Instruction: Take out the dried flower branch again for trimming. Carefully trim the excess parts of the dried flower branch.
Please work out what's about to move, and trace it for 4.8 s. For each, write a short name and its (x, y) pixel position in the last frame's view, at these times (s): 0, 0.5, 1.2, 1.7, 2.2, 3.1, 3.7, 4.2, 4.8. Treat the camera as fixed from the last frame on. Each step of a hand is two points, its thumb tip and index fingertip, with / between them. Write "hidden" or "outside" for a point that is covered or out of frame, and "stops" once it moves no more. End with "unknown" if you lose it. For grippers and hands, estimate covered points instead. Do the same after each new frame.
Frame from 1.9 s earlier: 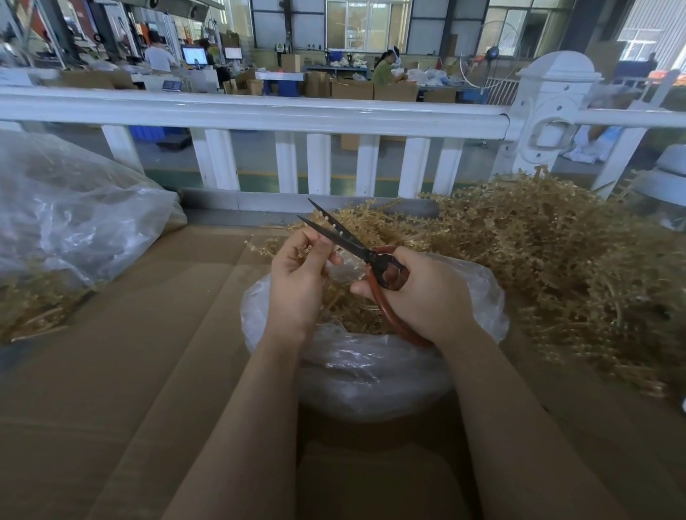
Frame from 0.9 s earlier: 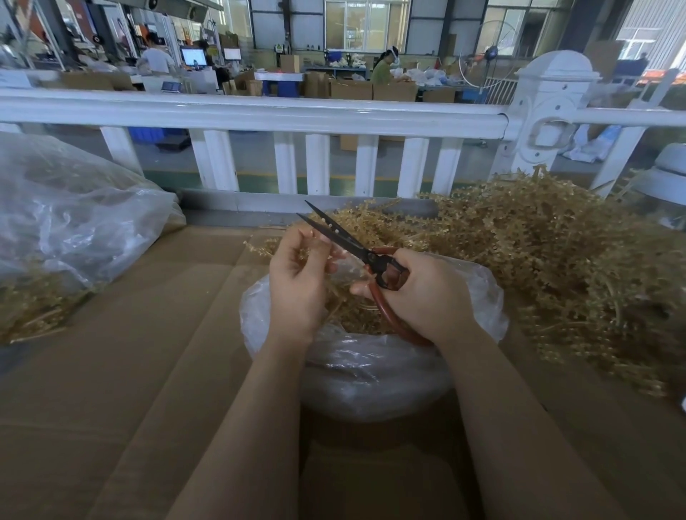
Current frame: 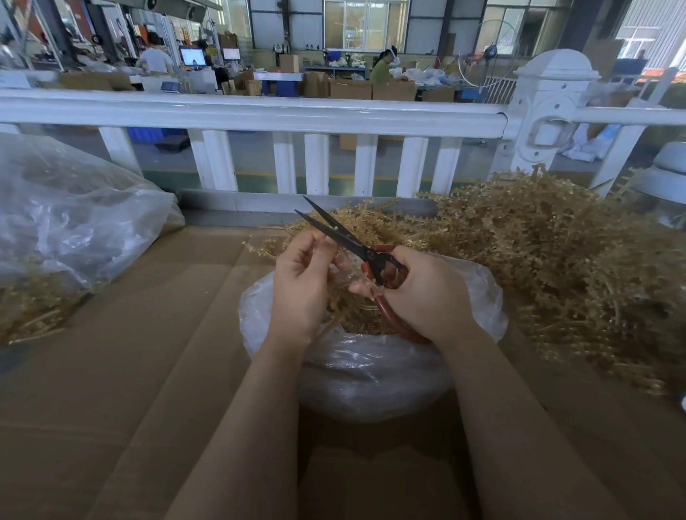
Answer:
red-handled scissors: (373, 258) (372, 259) (384, 242) (414, 223) (423, 220) (422, 220) (448, 213) (425, 213) (370, 258)
golden dried flower branch: (334, 263) (337, 264) (343, 258) (361, 247) (362, 244) (364, 245) (378, 234) (317, 227) (314, 225)
left hand: (327, 238)/(340, 247) (325, 238)/(339, 245) (323, 239)/(332, 244) (368, 265)/(347, 245) (351, 251)/(360, 262) (360, 260)/(366, 261) (351, 254)/(361, 256) (316, 233)/(325, 232) (321, 239)/(322, 233)
right hand: (351, 279)/(371, 271) (352, 279)/(373, 278) (365, 263)/(373, 276) (386, 246)/(394, 255) (391, 239)/(398, 253) (389, 240)/(399, 257) (409, 225)/(411, 243) (395, 228)/(403, 251) (345, 283)/(366, 264)

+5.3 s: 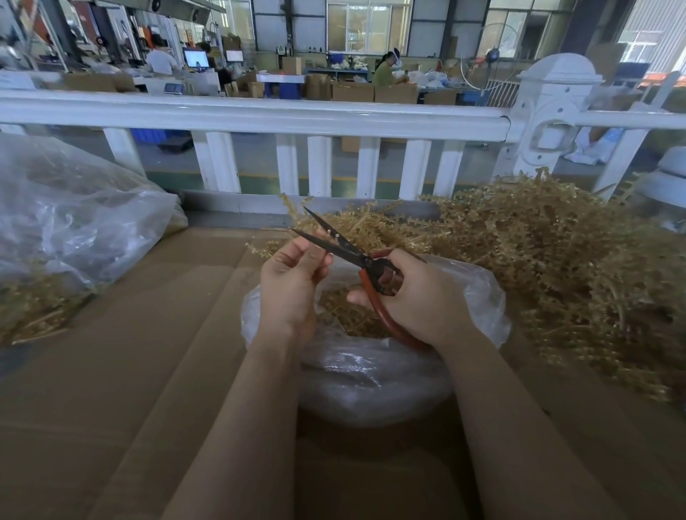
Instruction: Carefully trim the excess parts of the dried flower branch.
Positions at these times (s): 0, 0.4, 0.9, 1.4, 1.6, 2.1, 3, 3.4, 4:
red-handled scissors: (371, 266) (372, 264) (372, 264) (374, 261) (373, 262) (374, 263) (379, 242) (380, 246) (372, 263)
golden dried flower branch: (317, 231) (317, 226) (318, 228) (323, 232) (323, 234) (324, 234) (362, 255) (345, 245) (331, 238)
left hand: (321, 246)/(328, 246) (319, 244)/(328, 242) (322, 244)/(328, 246) (327, 246)/(333, 250) (326, 249)/(334, 255) (327, 249)/(334, 251) (361, 270)/(361, 259) (340, 250)/(348, 258) (327, 247)/(336, 256)
right hand: (347, 290)/(368, 266) (346, 288)/(370, 267) (347, 287)/(373, 272) (346, 284)/(372, 263) (346, 283)/(371, 263) (352, 287)/(375, 273) (367, 266)/(371, 272) (357, 270)/(375, 270) (348, 288)/(375, 271)

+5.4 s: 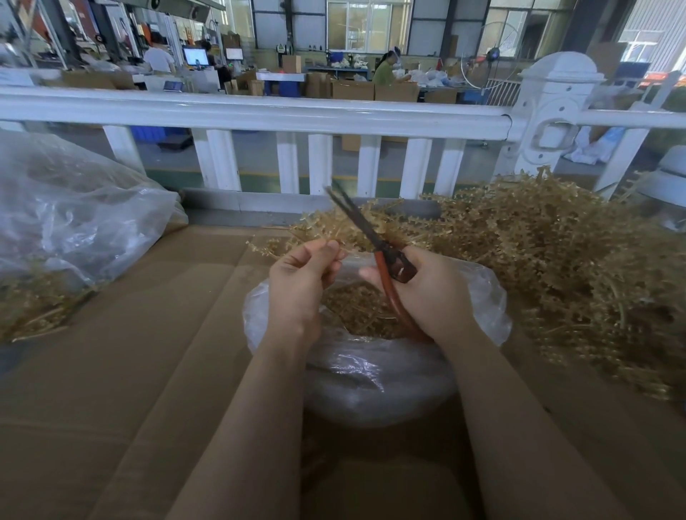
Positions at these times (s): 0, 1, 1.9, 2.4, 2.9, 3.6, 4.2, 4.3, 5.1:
golden dried flower branch: (339, 239) (334, 239) (332, 234) (332, 234) (331, 237) (330, 236) (330, 239) (331, 240) (332, 253)
left hand: (335, 247)/(342, 247) (333, 247)/(347, 252) (335, 246)/(338, 244) (336, 247)/(341, 245) (327, 243)/(336, 245) (322, 238)/(335, 241) stops
right hand: (358, 268)/(383, 275) (352, 283)/(374, 263) (353, 283)/(381, 271) (358, 280)/(382, 271) (357, 285)/(385, 274) stops

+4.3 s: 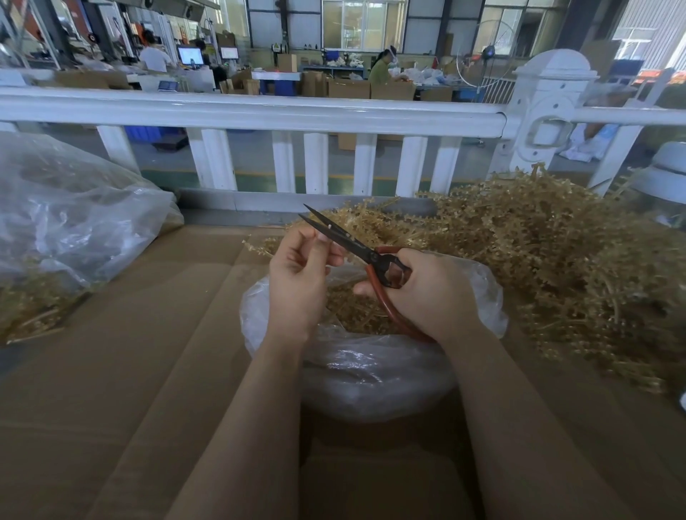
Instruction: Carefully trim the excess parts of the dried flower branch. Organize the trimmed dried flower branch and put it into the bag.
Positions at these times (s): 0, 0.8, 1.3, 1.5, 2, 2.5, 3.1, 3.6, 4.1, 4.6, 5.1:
red-handled scissors: (376, 259) (375, 258) (415, 224) (412, 223) (419, 219) (426, 215) (418, 219) (441, 213) (434, 211) (366, 252) (371, 257)
golden dried flower branch: (326, 238) (327, 252) (326, 253) (329, 254) (350, 260) (355, 260) (354, 247) (367, 253) (329, 228) (312, 225) (308, 212)
left hand: (321, 233)/(332, 237) (317, 235)/(329, 237) (301, 233)/(309, 235) (301, 234)/(311, 239) (348, 250)/(348, 246) (329, 243)/(340, 238) (346, 248)/(348, 235) (352, 259)/(355, 258) (325, 234)/(334, 239) (326, 243)/(321, 230) (323, 240)/(319, 223)
right hand: (352, 284)/(381, 276) (350, 281)/(380, 277) (390, 236)/(391, 255) (388, 247)/(388, 258) (397, 243)/(398, 251) (400, 237)/(402, 242) (392, 240)/(400, 243) (412, 232)/(414, 235) (398, 226)/(411, 232) (343, 277)/(361, 269) (348, 280)/(372, 260)

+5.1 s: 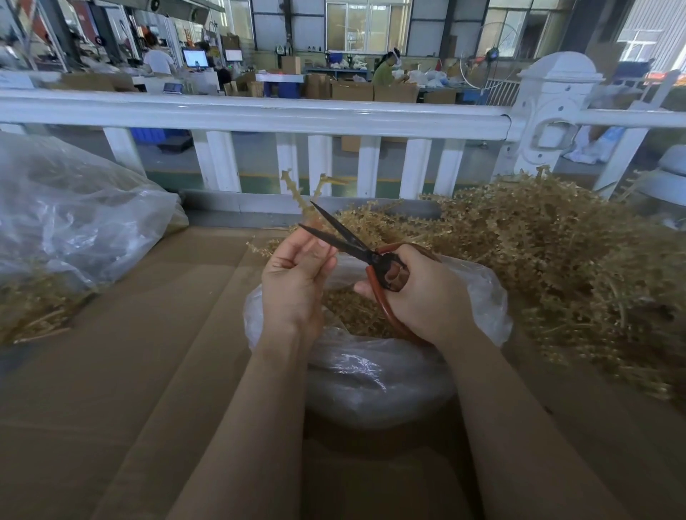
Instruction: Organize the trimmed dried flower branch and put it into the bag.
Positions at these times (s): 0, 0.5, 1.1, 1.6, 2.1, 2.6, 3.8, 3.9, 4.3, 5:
red-handled scissors: (376, 259) (375, 260) (375, 263) (376, 260) (376, 260) (393, 232) (392, 235) (388, 238) (380, 258) (380, 262)
golden dried flower branch: (313, 214) (314, 221) (314, 222) (319, 219) (318, 220) (362, 239) (356, 249) (344, 244) (334, 232) (333, 233)
left hand: (328, 242)/(324, 225) (327, 243)/(323, 229) (327, 242)/(322, 230) (332, 247)/(332, 238) (333, 245)/(331, 237) (367, 262)/(367, 253) (366, 252)/(369, 261) (357, 251)/(359, 257) (333, 246)/(343, 250) (330, 242)/(337, 251)
right hand: (353, 283)/(377, 263) (353, 280)/(377, 264) (353, 281)/(378, 274) (352, 279)/(378, 267) (353, 281)/(382, 278) (371, 257)/(382, 269) (374, 256)/(383, 262) (365, 256)/(381, 263) (357, 280)/(383, 266) (357, 280)/(380, 269)

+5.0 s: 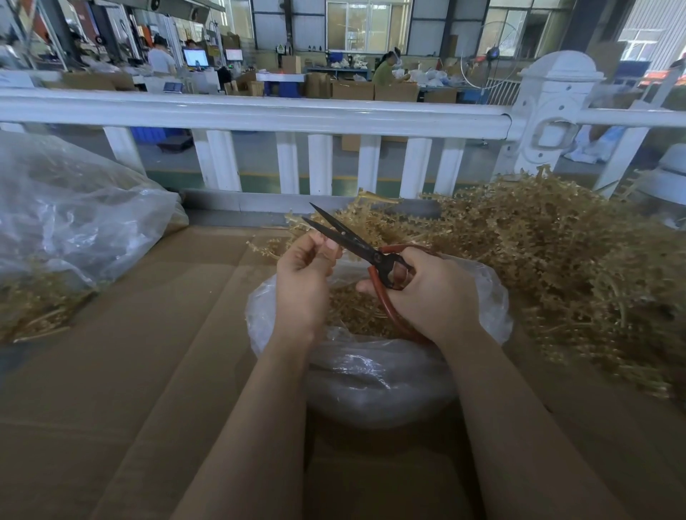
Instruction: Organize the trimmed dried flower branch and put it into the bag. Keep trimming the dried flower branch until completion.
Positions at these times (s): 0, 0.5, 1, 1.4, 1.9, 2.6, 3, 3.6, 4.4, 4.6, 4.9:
red-handled scissors: (381, 261) (380, 261) (382, 262) (382, 262) (381, 264) (394, 237) (391, 238) (379, 259) stops
golden dried flower branch: (333, 232) (334, 232) (336, 234) (336, 235) (333, 237) (366, 252) (354, 244) (344, 242) stops
left hand: (331, 241)/(337, 250) (332, 254)/(341, 261) (334, 251)/(342, 257) (335, 243)/(332, 263) (329, 246)/(335, 252) (363, 255)/(362, 258) (347, 248)/(351, 251) (335, 254)/(341, 251) (338, 250)/(338, 256) (341, 253)/(341, 257) (341, 253)/(346, 258)
right hand: (357, 279)/(380, 268) (357, 283)/(382, 271) (357, 282)/(384, 271) (358, 283)/(390, 281) (357, 282)/(389, 291) (377, 261)/(385, 265) (367, 260)/(384, 262) (357, 281)/(381, 266) (356, 287)/(392, 287) (358, 287)/(388, 282) (359, 285)/(388, 275)

